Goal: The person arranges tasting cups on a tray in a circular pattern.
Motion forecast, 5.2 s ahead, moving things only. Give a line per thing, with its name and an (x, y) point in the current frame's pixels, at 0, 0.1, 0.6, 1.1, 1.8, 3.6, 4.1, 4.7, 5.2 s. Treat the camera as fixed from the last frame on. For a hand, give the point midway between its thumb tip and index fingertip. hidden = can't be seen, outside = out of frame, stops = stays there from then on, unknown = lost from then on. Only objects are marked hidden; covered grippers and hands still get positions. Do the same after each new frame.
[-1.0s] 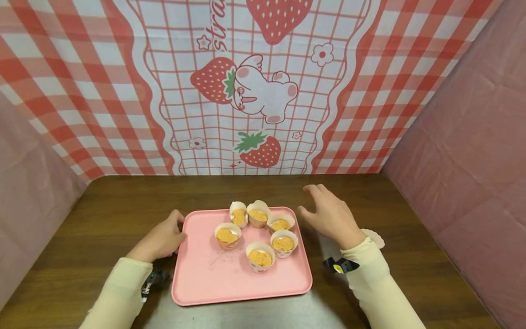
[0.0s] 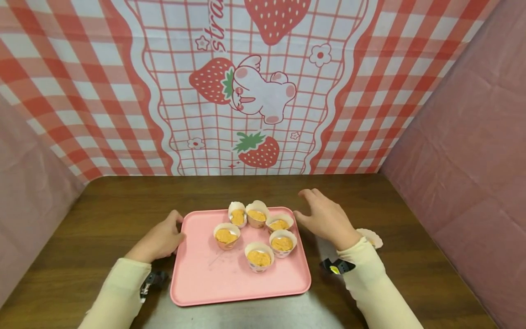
paper tasting cup with orange filling: (370, 239) (370, 239) (370, 239) (370, 239) (370, 239) (361, 243) (337, 233) (326, 228) (314, 215)
right hand: (301, 204) (300, 205) (300, 207) (298, 209) (301, 210) (359, 234) (339, 229) (330, 228) (316, 215)

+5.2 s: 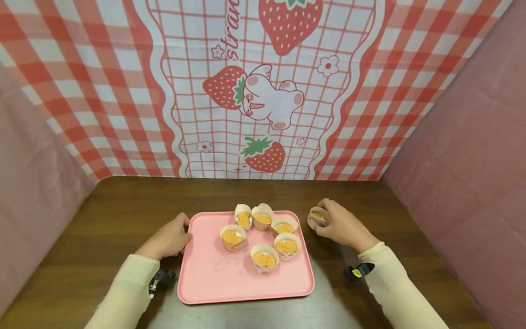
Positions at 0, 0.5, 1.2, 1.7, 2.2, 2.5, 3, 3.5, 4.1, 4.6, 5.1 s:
paper tasting cup with orange filling: (318, 218) (308, 213) (299, 201) (297, 203) (298, 203) (292, 203) (244, 243) (243, 256) stops
right hand: (320, 219) (309, 213) (300, 203) (298, 204) (298, 203) (292, 204) (244, 243) (242, 255) (245, 258) (262, 233) (299, 206)

